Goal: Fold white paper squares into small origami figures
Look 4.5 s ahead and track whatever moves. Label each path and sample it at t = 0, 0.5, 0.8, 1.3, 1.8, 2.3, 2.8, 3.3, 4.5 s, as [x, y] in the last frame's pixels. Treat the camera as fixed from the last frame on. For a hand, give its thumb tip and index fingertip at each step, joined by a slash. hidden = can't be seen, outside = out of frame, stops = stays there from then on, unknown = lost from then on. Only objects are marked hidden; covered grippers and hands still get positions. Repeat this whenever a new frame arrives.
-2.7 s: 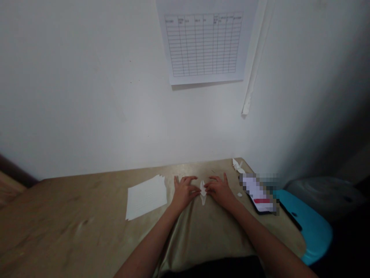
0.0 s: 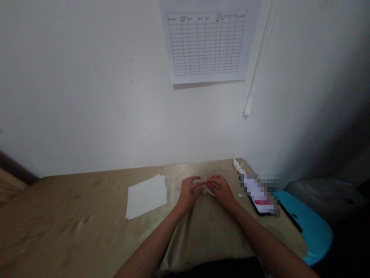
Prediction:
white origami paper crane: [206, 188] [205, 189] [205, 188] [205, 189] [206, 190] [206, 191] [205, 192] [205, 194] [205, 197]

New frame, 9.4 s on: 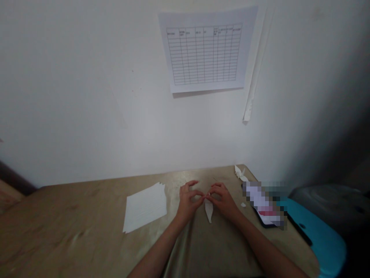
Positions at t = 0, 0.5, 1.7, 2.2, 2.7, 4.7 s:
white origami paper crane: [209, 207] [204, 200] [209, 194] [205, 197] stops
left hand: [203, 197]/[203, 196] [198, 191]/[198, 192] [198, 191]/[199, 188] [200, 195]/[199, 196] [202, 197]/[202, 199] [201, 199]/[200, 198]
right hand: [206, 196]/[208, 196] [206, 197]/[208, 188] [214, 189]/[213, 192] [210, 194]/[209, 196] [209, 196]/[210, 200] [207, 199]/[207, 195]

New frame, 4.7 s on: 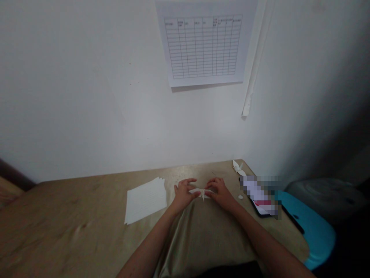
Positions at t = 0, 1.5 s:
left hand: [199, 193]/[199, 191] [196, 185]/[195, 186]
right hand: [205, 192]/[205, 189] [210, 185]/[210, 185]

